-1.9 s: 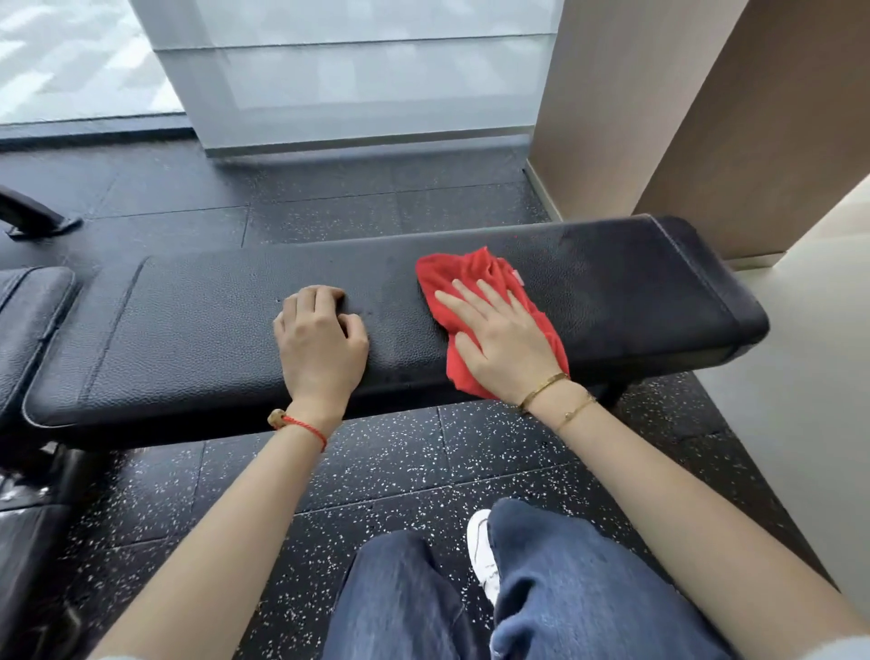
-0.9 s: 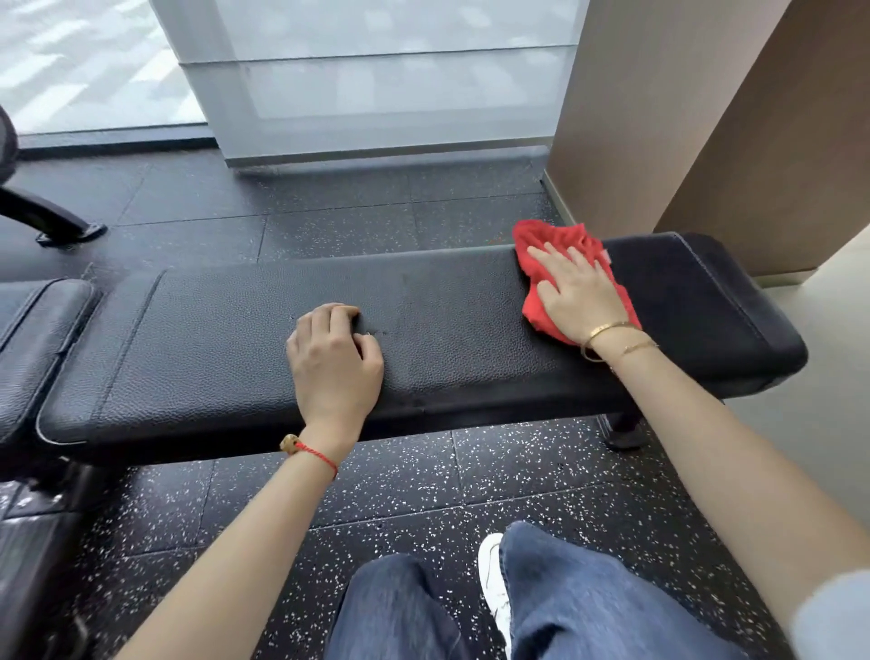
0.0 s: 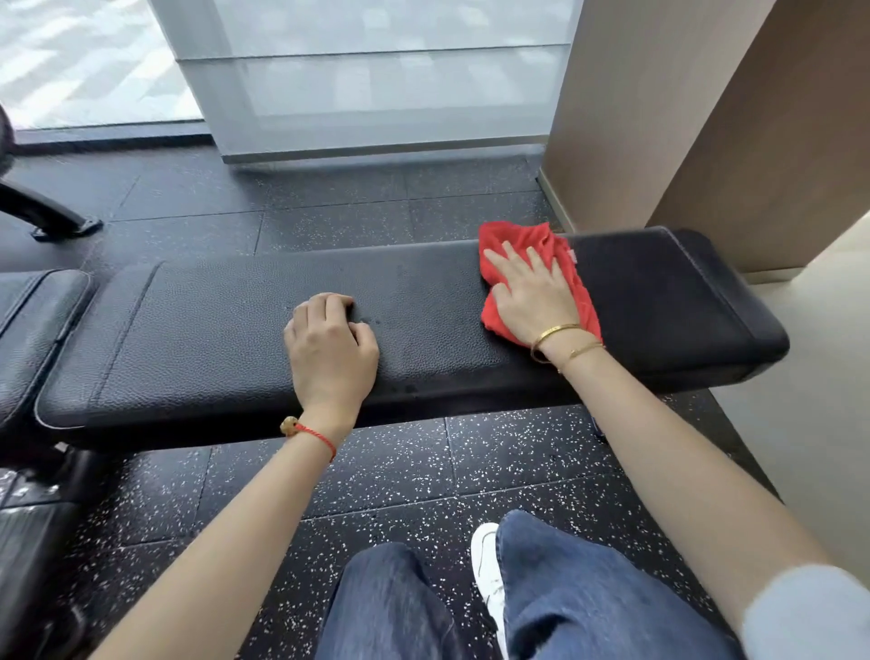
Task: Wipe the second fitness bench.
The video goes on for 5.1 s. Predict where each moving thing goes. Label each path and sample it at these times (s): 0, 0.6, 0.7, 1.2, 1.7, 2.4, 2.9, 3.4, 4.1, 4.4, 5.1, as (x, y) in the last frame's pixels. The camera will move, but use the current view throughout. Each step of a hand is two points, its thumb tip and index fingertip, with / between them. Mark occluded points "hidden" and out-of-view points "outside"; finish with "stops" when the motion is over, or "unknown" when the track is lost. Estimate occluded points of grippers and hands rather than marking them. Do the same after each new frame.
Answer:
red cleaning cloth: (536, 283) (609, 315) (588, 319) (671, 311) (575, 276) (657, 299) (640, 325) (723, 325) (703, 267) (670, 258) (622, 281)
left hand: (353, 327)/(349, 311) (351, 327)/(347, 310) (351, 327)/(347, 311) (353, 328)/(348, 312) (352, 330)/(348, 311) (494, 321)/(491, 303) stops
right hand: (497, 285)/(487, 251) (580, 310)/(578, 275) (552, 320)/(546, 284) (642, 311)/(639, 278) (550, 279)/(540, 246) (626, 296)/(624, 262) (613, 328)/(596, 290) (689, 317)/(687, 284) (675, 258)/(668, 233) (634, 254)/(623, 228) (585, 282)/(572, 249)

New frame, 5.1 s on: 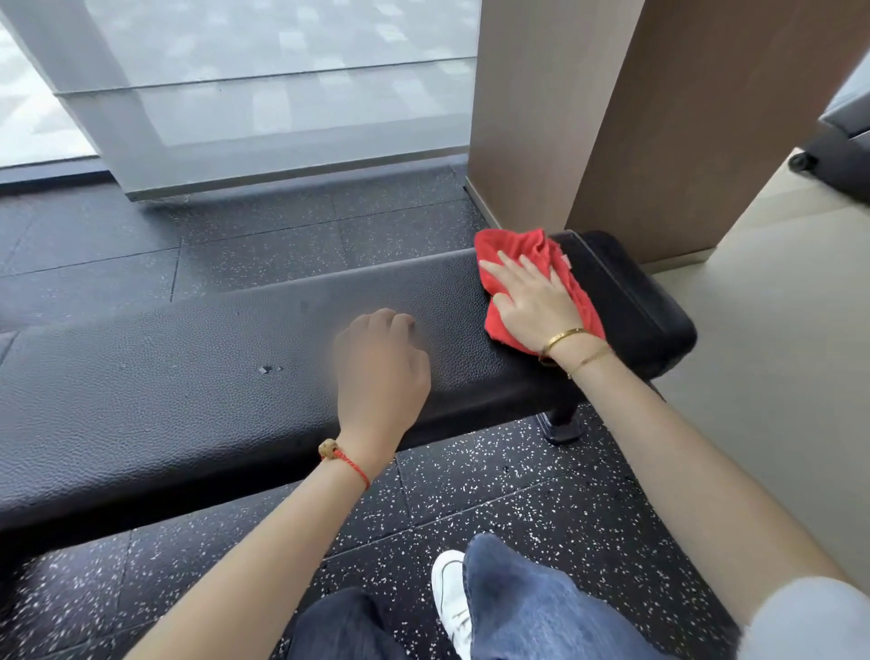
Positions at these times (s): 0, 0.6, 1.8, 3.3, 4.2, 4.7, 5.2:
red cleaning cloth: (534, 290) (627, 317) (518, 306) (297, 366) (336, 382) (336, 312) (401, 307)
left hand: (406, 351)/(403, 330) (407, 352)/(404, 330) (373, 350)/(373, 332) (177, 392)/(177, 364) stops
right hand: (499, 295)/(483, 263) (599, 313)/(593, 281) (494, 314)/(478, 273) (248, 388)/(231, 344) (303, 402)/(283, 360) (288, 323)/(282, 284) (367, 314)/(357, 276)

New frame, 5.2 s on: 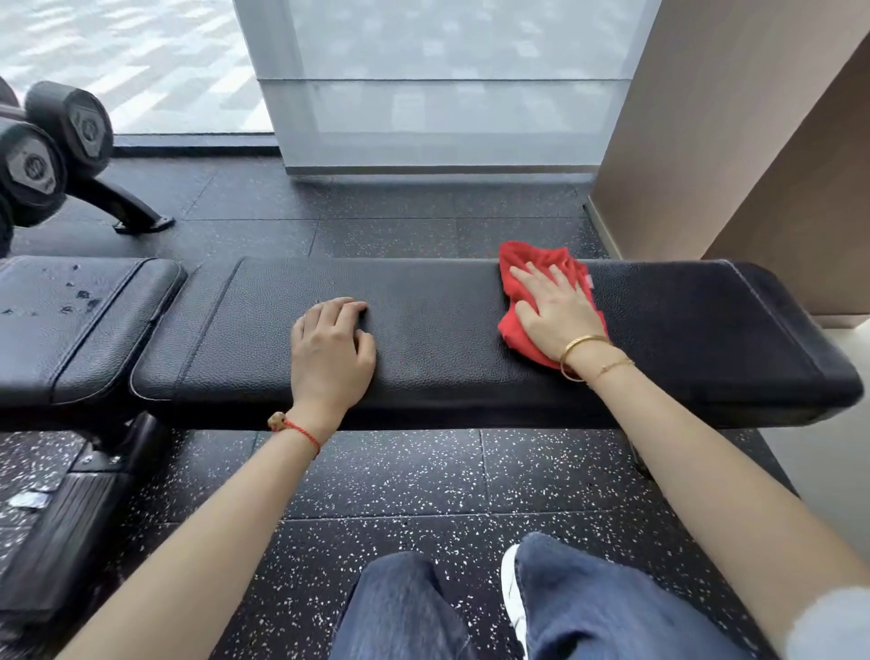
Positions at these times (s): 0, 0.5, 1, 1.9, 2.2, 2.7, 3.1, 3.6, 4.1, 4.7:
red cleaning cloth: (549, 302) (515, 350) (597, 367) (652, 352) (689, 307) (566, 332) (508, 305) (411, 348) (359, 302) (350, 279)
left hand: (358, 333)/(360, 309) (359, 334)/(357, 308) (454, 333)/(456, 311) (464, 342)/(465, 317) (470, 341)/(466, 317) (459, 343)/(464, 323) (295, 351)/(300, 325) (264, 337)/(267, 314) stops
right hand: (519, 301)/(513, 267) (486, 357)/(469, 314) (567, 371)/(552, 329) (624, 349)/(612, 311) (654, 293)/(655, 267) (534, 334)/(520, 294) (472, 300)/(463, 269) (380, 355)/(359, 315) (320, 305)/(309, 272) (313, 286)/(304, 253)

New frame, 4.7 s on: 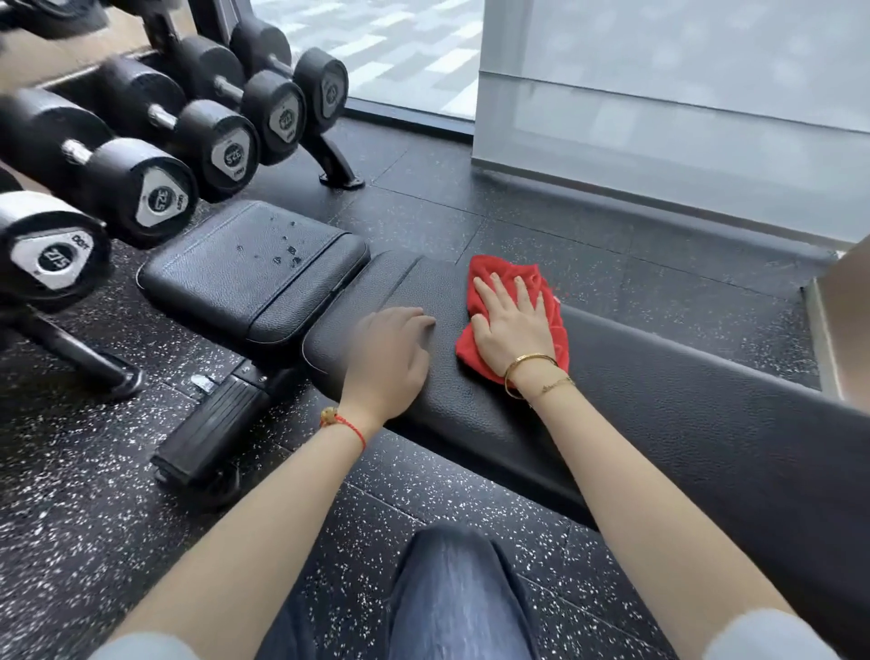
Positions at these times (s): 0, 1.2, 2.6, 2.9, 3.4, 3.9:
red cleaning cloth: (514, 318) (403, 342) (399, 367) (478, 361) (566, 418) (568, 437)
left hand: (417, 347)/(430, 323) (279, 306)/(293, 293) (300, 309)/(314, 291) (357, 322)/(369, 302) stops
right hand: (477, 314)/(479, 277) (374, 324)/(391, 289) (372, 359)/(386, 318) (445, 341)/(469, 306) (537, 393)/(565, 361) (538, 415)/(566, 379)

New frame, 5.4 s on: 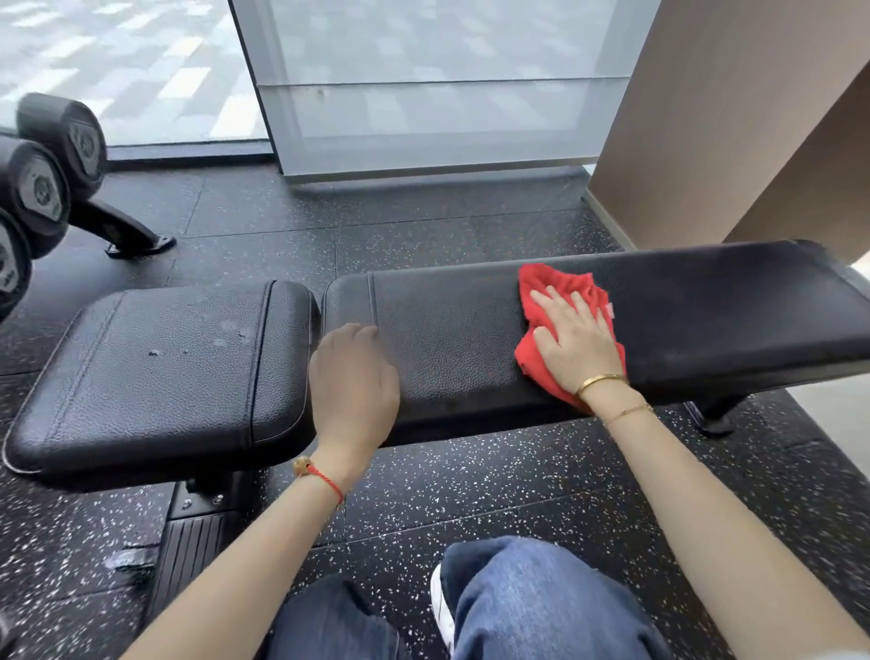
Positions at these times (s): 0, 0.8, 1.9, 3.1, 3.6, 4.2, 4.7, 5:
red cleaning cloth: (570, 333) (655, 335) (463, 315) (385, 302) (429, 334) (522, 339) (507, 341) (526, 290)
left hand: (378, 363)/(366, 336) (379, 363)/(366, 336) (378, 363)/(366, 335) (269, 385)/(277, 363) (271, 384)/(277, 363) (379, 353)/(383, 331) (403, 353)/(402, 334) (404, 355)/(404, 334)
right hand: (541, 327)/(536, 293) (623, 321)/(634, 294) (429, 320)/(414, 284) (347, 301)/(335, 273) (401, 331)/(387, 296) (489, 334)/(486, 297) (479, 340)/(470, 298) (489, 280)/(492, 251)

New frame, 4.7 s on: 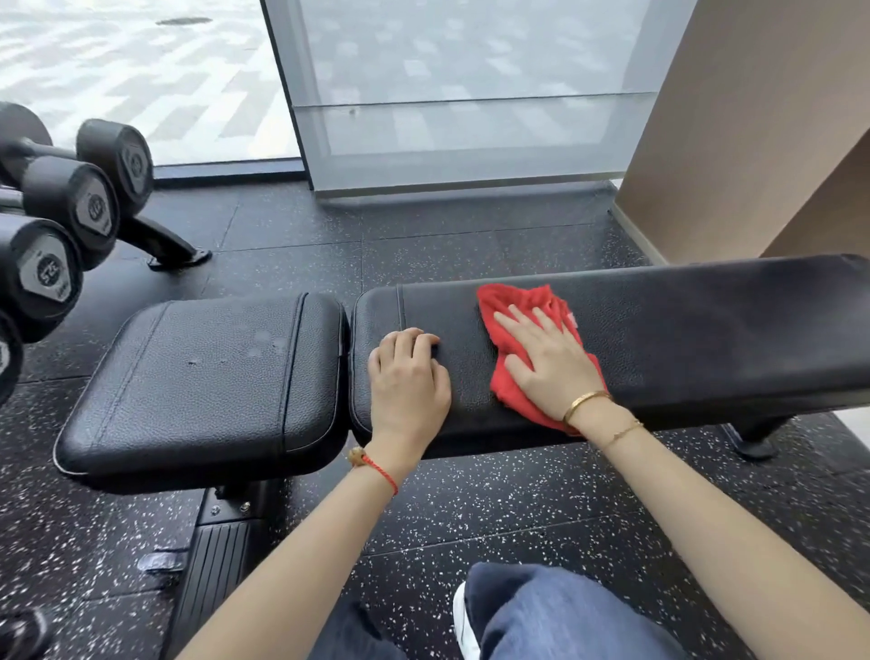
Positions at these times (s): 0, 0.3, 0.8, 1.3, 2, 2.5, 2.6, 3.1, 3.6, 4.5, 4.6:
red cleaning cloth: (537, 357) (555, 305) (620, 364) (503, 338) (285, 330) (301, 324) (281, 317) (276, 340) (262, 375) (227, 335) (221, 324)
left hand: (431, 367)/(431, 348) (433, 369)/(432, 348) (431, 371)/(429, 349) (362, 384)/(369, 358) (143, 403)/(138, 379) (139, 405)/(136, 379) (136, 401)/(137, 378) (134, 402)/(127, 379) (134, 403)/(121, 376) (68, 431)/(65, 400) (87, 426)/(84, 400)
right hand: (508, 355)/(499, 313) (518, 295)/(521, 266) (590, 360)/(586, 319) (478, 328)/(459, 301) (242, 335)/(231, 305) (265, 328)/(247, 299) (238, 320)/(222, 293) (247, 348)/(219, 318) (230, 388)/(196, 354) (186, 346)/(165, 316) (174, 335)/(161, 305)

